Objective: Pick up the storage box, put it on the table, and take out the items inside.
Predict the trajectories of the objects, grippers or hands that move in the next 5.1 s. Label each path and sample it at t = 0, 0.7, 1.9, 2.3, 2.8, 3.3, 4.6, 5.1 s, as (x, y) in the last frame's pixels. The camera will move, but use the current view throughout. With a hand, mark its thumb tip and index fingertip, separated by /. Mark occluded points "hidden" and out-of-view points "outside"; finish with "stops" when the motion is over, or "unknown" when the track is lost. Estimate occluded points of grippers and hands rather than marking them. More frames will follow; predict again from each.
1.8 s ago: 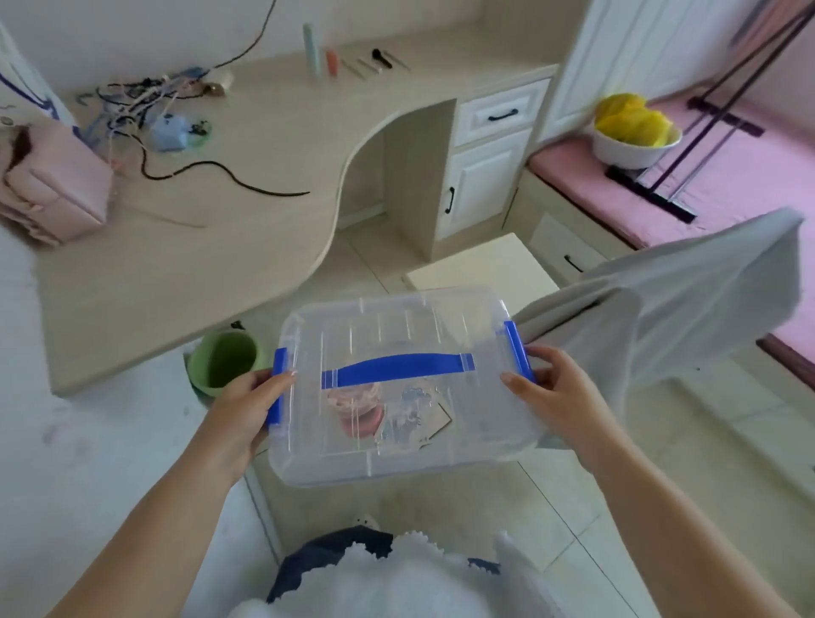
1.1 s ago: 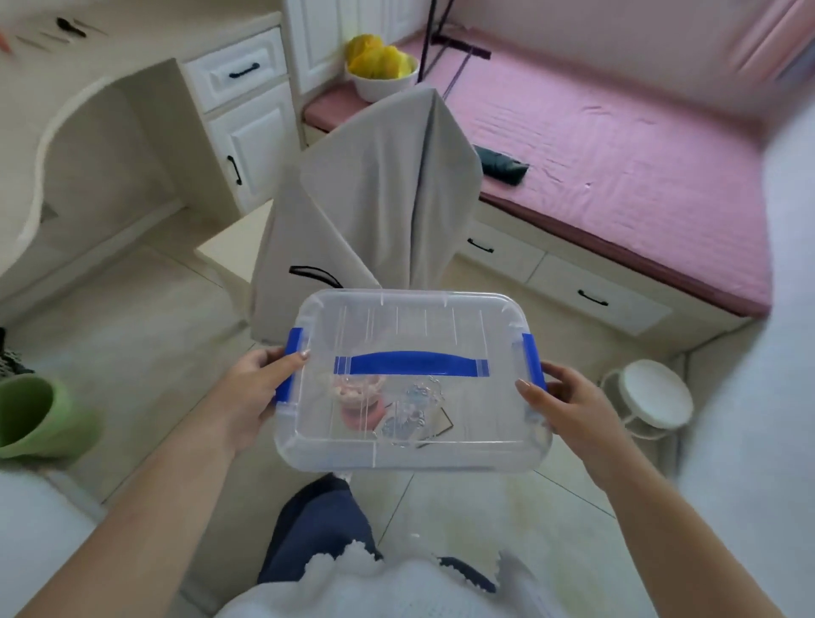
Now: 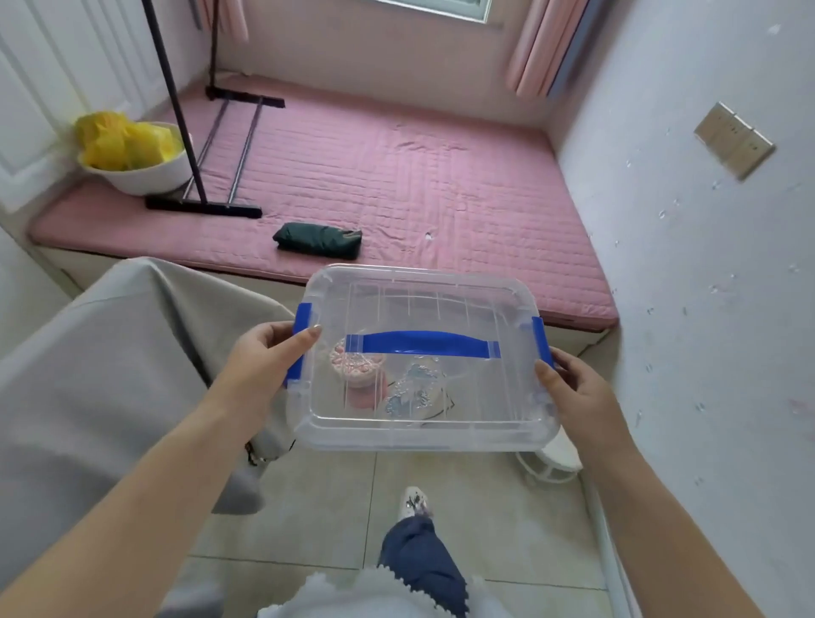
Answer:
clear plastic storage box with blue latches: (423, 370) (362, 185) outside outside outside outside outside outside
clear box lid with blue handle: (423, 349) (358, 172) outside outside outside outside outside outside
left hand: (318, 326)/(311, 324) (286, 170)/(281, 180) outside outside outside outside outside outside
right hand: (537, 364)/(535, 347) (424, 162)/(422, 152) outside outside outside outside outside outside

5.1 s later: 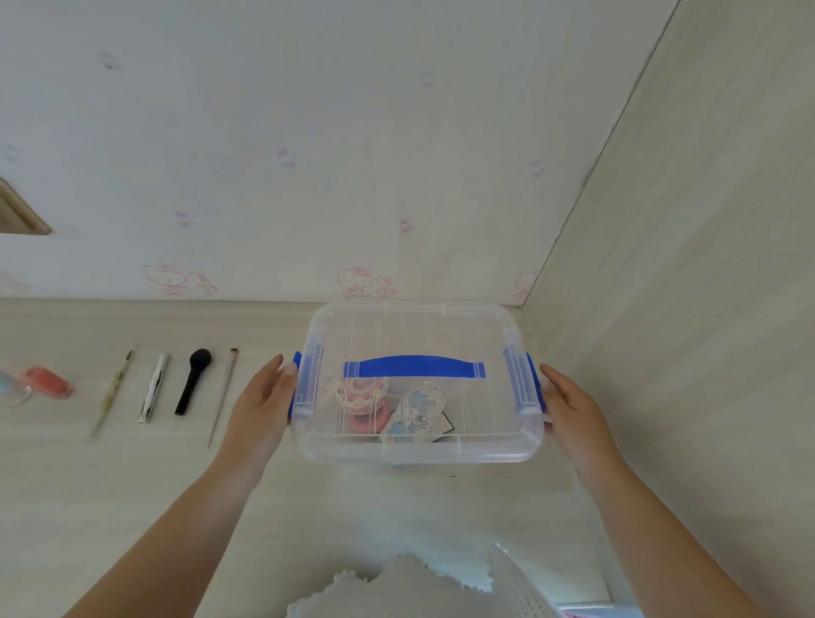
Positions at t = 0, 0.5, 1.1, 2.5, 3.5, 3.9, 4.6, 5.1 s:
clear box lid with blue handle: (415, 373) (414, 373) (415, 276) (415, 301) stops
round pink and white cake-shaped compact: (363, 395) (363, 395) (363, 395) (363, 395) (384, 411) (382, 412) (328, 374) (195, 395)
ornate cream and blue rectangular palette: (415, 414) (415, 414) (415, 414) (415, 414) (408, 418) (419, 401) (394, 327) (213, 345)
left hand: (295, 369)/(304, 363) (337, 466)/(312, 375) (314, 269)/(303, 259) (351, 269)/(331, 245) (381, 410)/(381, 372) (385, 416)/(371, 372) (343, 405)/(292, 328) (153, 433)/(93, 365)
right hand: (540, 382)/(533, 360) (490, 462)/(513, 376) (498, 297)/(528, 247) (488, 265)/(500, 242) (411, 402)/(438, 402) (415, 375)/(425, 362) (387, 291)/(387, 278) (196, 308)/(199, 292)

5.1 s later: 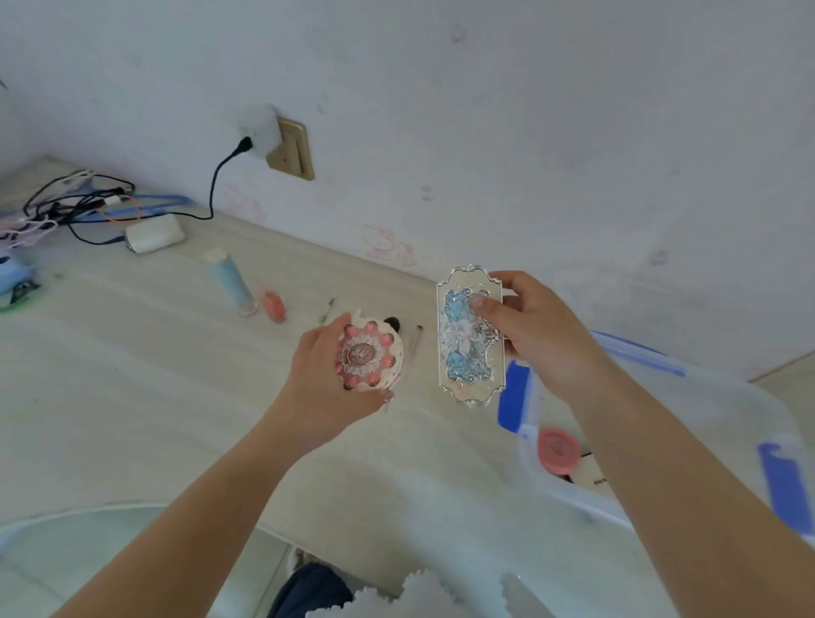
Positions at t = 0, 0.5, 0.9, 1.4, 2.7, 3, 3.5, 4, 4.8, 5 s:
round pink and white cake-shaped compact: (367, 354) (198, 368) (195, 369) (201, 371) (190, 367) stops
ornate cream and blue rectangular palette: (470, 335) (267, 383) (236, 385) (237, 390) (237, 382) stops
small round pink blush compact: (558, 451) (558, 451) (558, 451) (558, 451) (558, 451) (558, 451) (554, 458) (562, 454) (550, 347) (444, 359)
cream rectangular palette with black edges: (591, 474) (591, 474) (591, 474) (591, 474) (591, 474) (591, 474) (596, 479) (584, 487) (626, 424) (540, 402)
left hand: (386, 396)/(349, 314) (199, 393)/(189, 335) (191, 392)/(186, 336) (197, 395)/(193, 335) (379, 338)/(390, 315) (549, 374)/(570, 357) (559, 460)/(566, 423) (553, 457)/(550, 419) (554, 385)/(545, 310) (455, 394)/(442, 327)
right hand: (470, 295)/(471, 280) (270, 356)/(286, 357) (248, 369)/(257, 369) (253, 372)/(269, 382) (453, 343)/(457, 336) (663, 400)/(665, 388) (647, 486)/(613, 435) (619, 510)/(586, 449) (665, 458)/(631, 380) (586, 420)/(545, 352)

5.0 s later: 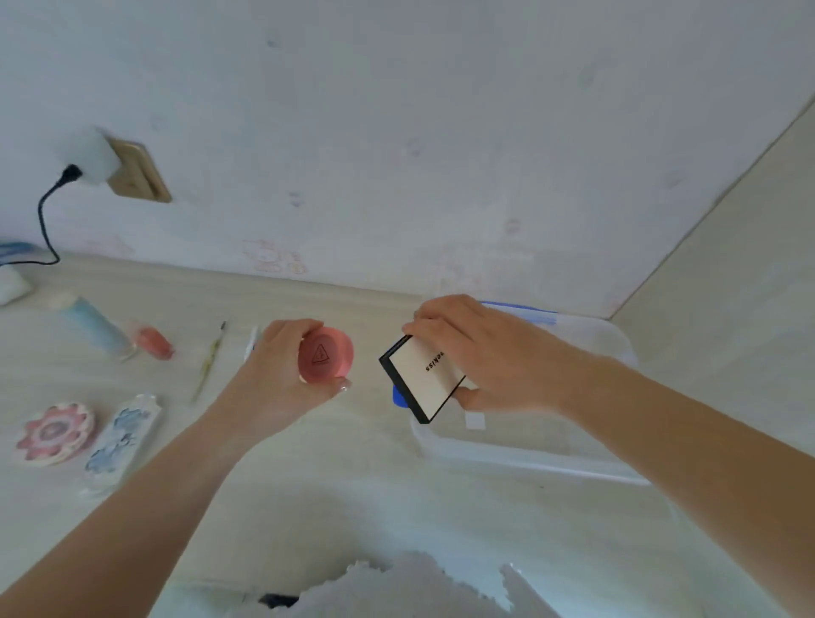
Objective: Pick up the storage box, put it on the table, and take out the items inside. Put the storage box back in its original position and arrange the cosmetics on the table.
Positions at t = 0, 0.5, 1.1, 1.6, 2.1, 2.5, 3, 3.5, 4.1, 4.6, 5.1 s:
clear box lid with blue handle: (512, 299) (512, 299) (512, 299) (512, 299) (512, 299) (512, 299) (512, 299) (512, 299) (499, 312) (517, 280) (531, 320)
small round pink blush compact: (325, 356) (185, 468) (210, 450) stops
cream rectangular palette with black edges: (424, 373) (271, 476) (268, 459) (263, 470) (264, 461) (261, 457) (269, 459) stops
left hand: (347, 386)/(324, 326) (204, 491)/(179, 438) (220, 469)/(214, 420) (222, 473)/(215, 420) (209, 478)/(200, 423) (210, 471)/(201, 422) (308, 365)/(308, 337) (442, 300)/(433, 274) (456, 293)/(416, 277) (438, 289)/(436, 261) (414, 298)/(420, 306)
right hand: (460, 379)/(415, 326) (300, 448)/(244, 431) (272, 442)/(234, 438) (276, 462)/(232, 453) (257, 521)/(269, 445) (251, 493)/(269, 432) (329, 395)/(315, 365) (575, 305)/(571, 280) (581, 290)/(600, 292) (631, 294)/(630, 277) (696, 345)/(663, 351)

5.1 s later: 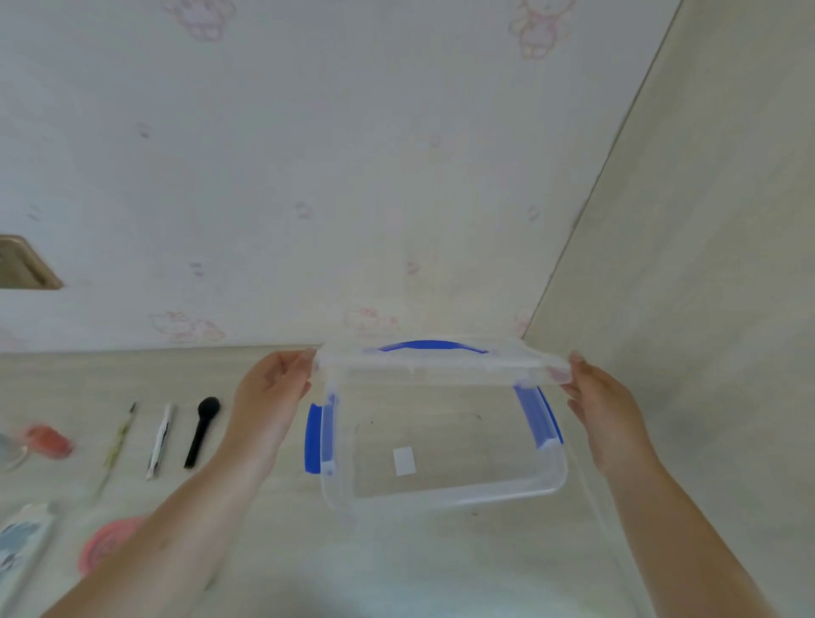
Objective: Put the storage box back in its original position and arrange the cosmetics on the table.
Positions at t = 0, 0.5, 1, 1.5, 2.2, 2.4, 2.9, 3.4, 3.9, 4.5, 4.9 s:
clear plastic storage box with blue latches: (436, 436) (436, 436) (436, 436) (437, 440) (435, 435) (436, 434) (435, 435) (345, 429) outside outside hidden
clear box lid with blue handle: (436, 354) (439, 409) (436, 416) (435, 414) (435, 414) (435, 413) (435, 414) (337, 399) outside outside hidden
left hand: (310, 353)/(319, 359) (321, 444)/(325, 431) (323, 454)/(331, 427) (333, 436)/(338, 429) (338, 432)/(341, 436) (337, 430)/(341, 427) (342, 427)/(327, 458) (215, 439)/(236, 425) outside unknown
right hand: (571, 355)/(548, 365) (559, 436)/(552, 420) (556, 444)/(551, 430) (535, 420)/(538, 409) (540, 419)/(545, 400) (539, 420)/(539, 399) (537, 418)/(541, 398) (461, 390)/(465, 363) (136, 459)/(135, 422) outside outside

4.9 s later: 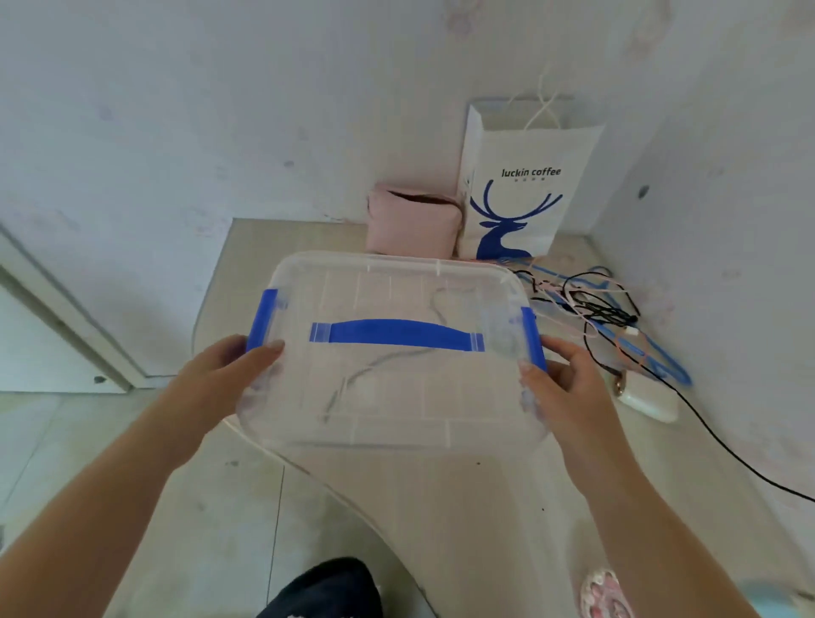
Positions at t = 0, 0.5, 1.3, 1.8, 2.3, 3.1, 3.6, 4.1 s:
clear plastic storage box with blue latches: (397, 363) (298, 277) (295, 208) (298, 210) (298, 210) hidden hidden hidden
clear box lid with blue handle: (397, 342) (297, 260) (294, 191) (300, 188) (300, 188) hidden hidden hidden
left hand: (279, 342)/(284, 350) (207, 260)/(211, 268) (224, 189)/(222, 193) (238, 162)/(236, 149) (450, 299)/(464, 286) outside outside outside
right hand: (518, 360)/(532, 338) (383, 272)/(396, 252) (361, 201)/(371, 191) (374, 189)/(386, 178) (543, 352)/(561, 334) outside outside outside

